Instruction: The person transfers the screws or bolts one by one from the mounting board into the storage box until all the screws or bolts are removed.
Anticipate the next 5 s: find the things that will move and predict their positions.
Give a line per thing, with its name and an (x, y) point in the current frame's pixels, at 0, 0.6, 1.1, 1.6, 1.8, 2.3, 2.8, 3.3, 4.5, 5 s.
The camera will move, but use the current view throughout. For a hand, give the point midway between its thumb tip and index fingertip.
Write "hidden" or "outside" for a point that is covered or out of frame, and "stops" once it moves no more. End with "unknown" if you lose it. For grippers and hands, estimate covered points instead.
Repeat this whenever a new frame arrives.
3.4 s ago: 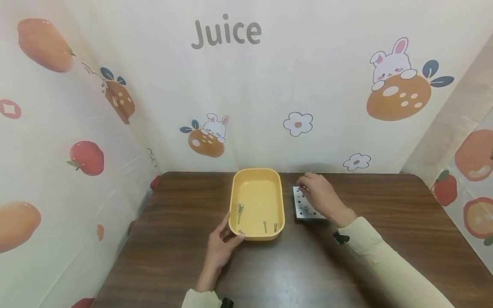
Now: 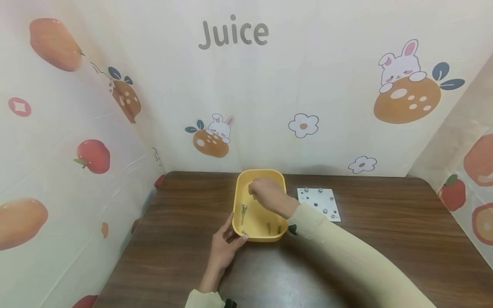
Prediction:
small metal screw: (254, 198) (251, 198) hidden hidden hidden hidden hidden (244, 199) stops
right hand: (254, 197) (255, 195) (252, 196) (251, 196) (252, 195) (252, 196) (252, 198) (251, 194) (277, 191) (288, 194)

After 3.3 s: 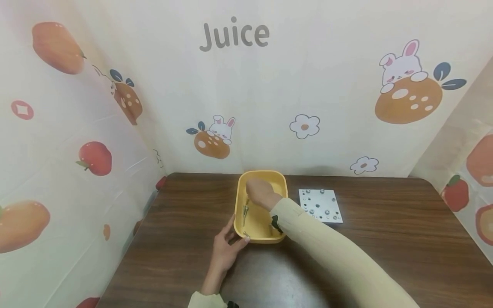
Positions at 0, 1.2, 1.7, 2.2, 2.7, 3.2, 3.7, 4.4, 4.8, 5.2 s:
right hand: (253, 195) (279, 192) (290, 195) (305, 198) (313, 201) (321, 203) (329, 205) (334, 200) stops

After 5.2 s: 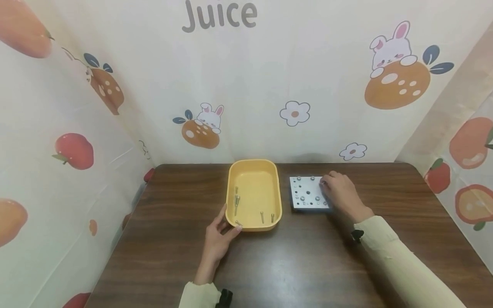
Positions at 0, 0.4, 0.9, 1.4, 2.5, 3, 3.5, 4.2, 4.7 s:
small metal screw: (322, 184) (323, 184) (319, 180) (305, 181) (279, 182) (270, 188) (262, 189) (257, 191) (255, 193)
right hand: (324, 185) (324, 185) (321, 182) (305, 183) (280, 184) (269, 187) (260, 188) (255, 189) (256, 193)

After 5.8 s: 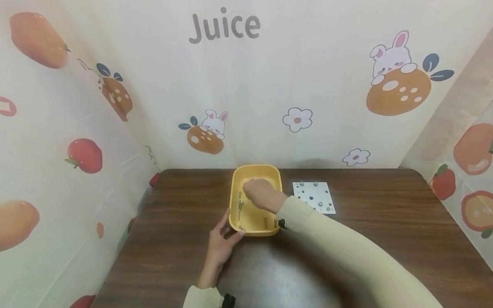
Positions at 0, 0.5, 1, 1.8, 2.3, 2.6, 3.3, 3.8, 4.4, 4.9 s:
right hand: (253, 199) (250, 200) (249, 204) (257, 200) (277, 197) (291, 196) (304, 195) (314, 199) (323, 201) (327, 205)

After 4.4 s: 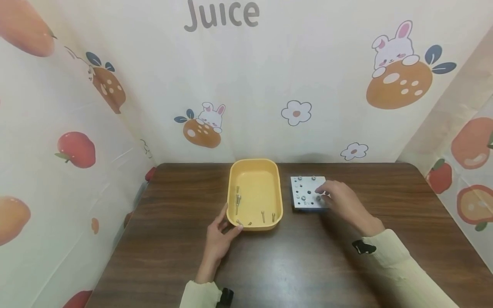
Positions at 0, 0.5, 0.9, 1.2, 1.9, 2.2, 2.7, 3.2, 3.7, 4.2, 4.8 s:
small metal screw: (326, 203) (326, 203) (326, 203) (326, 203) (326, 203) (328, 200) (332, 192) (329, 183) (320, 179) (309, 180) (292, 181)
right hand: (321, 196) (325, 200) (325, 206) (327, 206) (327, 206) (331, 201) (337, 194) (333, 185) (323, 179) (310, 180) (293, 181)

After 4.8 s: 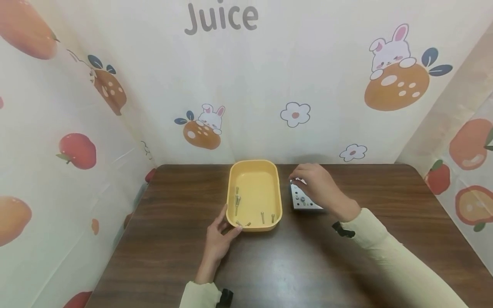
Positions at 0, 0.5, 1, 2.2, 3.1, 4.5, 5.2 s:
small metal screw: (291, 182) (280, 187) (269, 190) (251, 193) hidden hidden (250, 223)
right hand: (292, 182) (280, 187) (269, 190) (254, 193) (249, 196) (249, 204) (269, 198)

